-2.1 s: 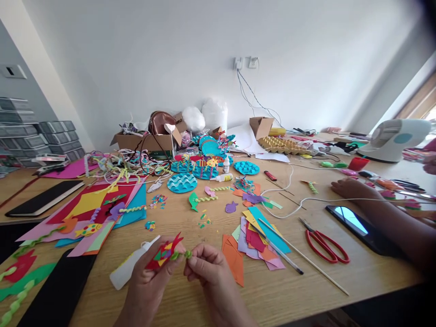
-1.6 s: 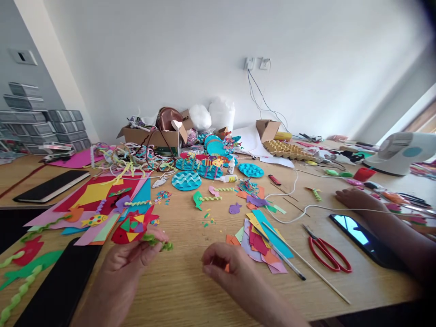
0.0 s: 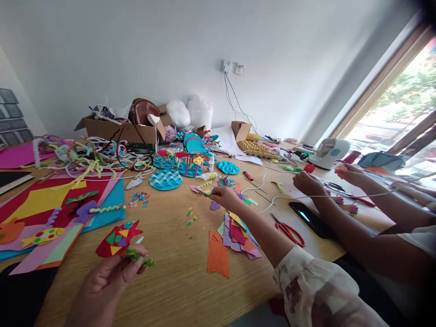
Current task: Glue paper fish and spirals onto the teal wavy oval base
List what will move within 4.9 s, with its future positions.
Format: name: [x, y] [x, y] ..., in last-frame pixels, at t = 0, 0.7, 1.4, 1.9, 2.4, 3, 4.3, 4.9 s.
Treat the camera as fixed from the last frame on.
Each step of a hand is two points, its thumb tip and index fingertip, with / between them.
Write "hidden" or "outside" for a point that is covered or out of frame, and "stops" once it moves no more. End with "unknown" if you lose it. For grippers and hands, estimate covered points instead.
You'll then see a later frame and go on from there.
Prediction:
red paper fish with green spiral: [119, 239] [124, 239] [107, 234] [93, 231] [64, 223] [173, 199] [238, 214] [198, 178]
green striped paper fish with lime spiral: [208, 193] [200, 199] stops
teal oval base with pale wavy stripes: [166, 180] [166, 180] [164, 178] [158, 192] [158, 213] [158, 208] [162, 208] [159, 210]
right hand: [212, 196]/[212, 199] [213, 208]/[205, 209] [174, 194]/[169, 195] [173, 210]/[168, 212] [179, 238]/[173, 242] [213, 228]/[209, 228] [241, 225]/[240, 230] [213, 188]/[213, 192]

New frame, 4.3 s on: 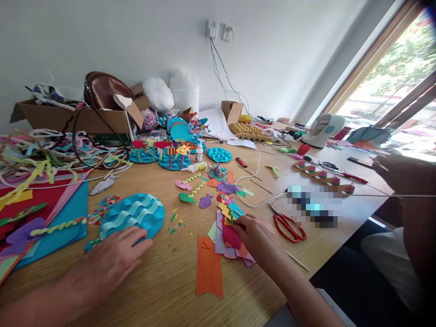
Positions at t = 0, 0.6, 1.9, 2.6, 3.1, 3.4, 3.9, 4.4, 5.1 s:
red paper fish with green spiral: [230, 214] [182, 173] [164, 174] stops
teal oval base with pale wavy stripes: [133, 219] [131, 221] [130, 222] [125, 221] [133, 213] [137, 209] [142, 181] [133, 180] [136, 180]
left hand: [133, 251]/[153, 250] [120, 261]/[147, 256] [107, 261]/[116, 256] [92, 238]/[104, 227] [90, 234]/[101, 225] [94, 228]/[103, 221] [88, 244]/[94, 240] [82, 245]/[80, 256] [73, 261]/[93, 259]
right hand: [235, 225]/[234, 230] [200, 183]/[201, 187] [166, 229]/[160, 232] [159, 218]/[160, 208] [161, 210]/[159, 210] [163, 206]/[161, 205] [159, 184]/[159, 181] [150, 189]/[150, 184] outside

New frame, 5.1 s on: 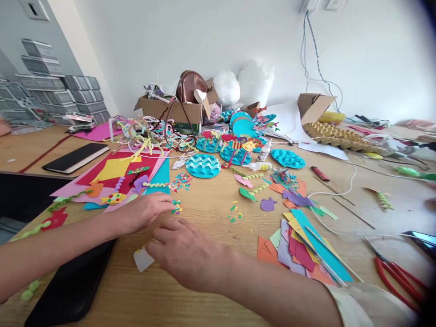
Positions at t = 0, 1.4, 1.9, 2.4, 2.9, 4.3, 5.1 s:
green striped paper fish with lime spiral: [247, 194] [247, 194] [247, 194] [251, 194] [246, 187] [281, 171] [256, 212]
translucent glue bottle with yellow label: [151, 253] [182, 254] stops
left hand: [167, 211]/[176, 215] [188, 209]/[192, 214] [217, 212]/[222, 218] [218, 207]/[221, 208] [254, 194]/[248, 185] [260, 225]/[249, 232] [251, 228]/[238, 237]
right hand: [162, 256]/[162, 254] [269, 235]/[263, 240] [267, 190]/[261, 191] [267, 191]/[264, 195] [246, 221]/[243, 223] [262, 211]/[266, 212] [238, 223]/[237, 230]

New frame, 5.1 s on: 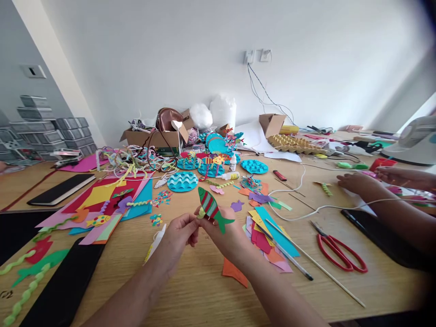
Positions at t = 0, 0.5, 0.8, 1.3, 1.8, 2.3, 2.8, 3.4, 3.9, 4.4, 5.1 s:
green striped paper fish with lime spiral: [211, 208] [207, 209] [215, 183] [201, 185] [197, 184] [198, 186] [184, 188] [180, 190] [169, 192] [201, 207] [188, 208]
right hand: [199, 219]/[197, 224] [200, 219]/[199, 225] [197, 214]/[200, 213] [190, 218]/[197, 216] [189, 220]/[194, 218] [187, 222]/[190, 220] [189, 221]/[195, 219] [187, 222]/[189, 221] [184, 220]/[188, 225] [183, 234]/[187, 244] [182, 241]/[188, 249]

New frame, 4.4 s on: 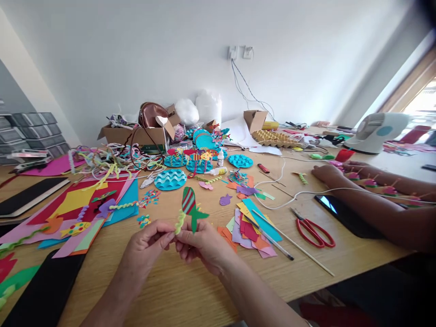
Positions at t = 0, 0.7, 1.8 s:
green striped paper fish with lime spiral: [190, 203] [177, 206] [160, 233]
left hand: [175, 234]/[175, 236] [177, 243]/[174, 242] [179, 242]/[174, 250]
right hand: [173, 233]/[178, 242] [172, 240]/[178, 247] [169, 249]/[176, 252]

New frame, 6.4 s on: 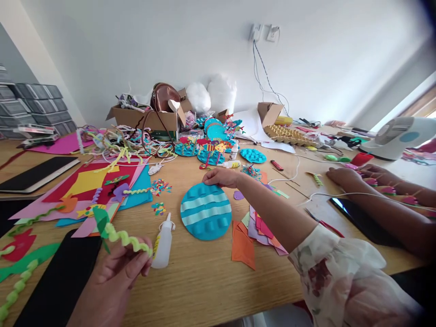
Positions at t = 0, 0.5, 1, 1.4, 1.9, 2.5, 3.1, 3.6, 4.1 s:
green striped paper fish with lime spiral: [103, 224] [99, 214] [93, 224] [54, 231] [117, 225] [132, 304] [171, 258] [184, 305] [209, 318]
translucent glue bottle with yellow label: [163, 244] [163, 244] [162, 248] [167, 260] [230, 210] [225, 220] [222, 219] [215, 209] [208, 205]
left hand: [149, 252]/[143, 250] [149, 239]/[142, 235] [141, 246]/[133, 242] [130, 250]/[125, 247] [164, 256]/[160, 252] [178, 268]/[176, 266] [193, 270]/[195, 267] [197, 272]/[200, 277] [190, 273]/[203, 282]
right hand: [205, 186]/[203, 187] [202, 198]/[198, 201] [171, 247]/[163, 247] [173, 254]/[167, 246] [223, 220]/[222, 209] [217, 231]/[217, 218] [214, 233]/[215, 216] [207, 221]/[211, 206] [199, 218]/[205, 205]

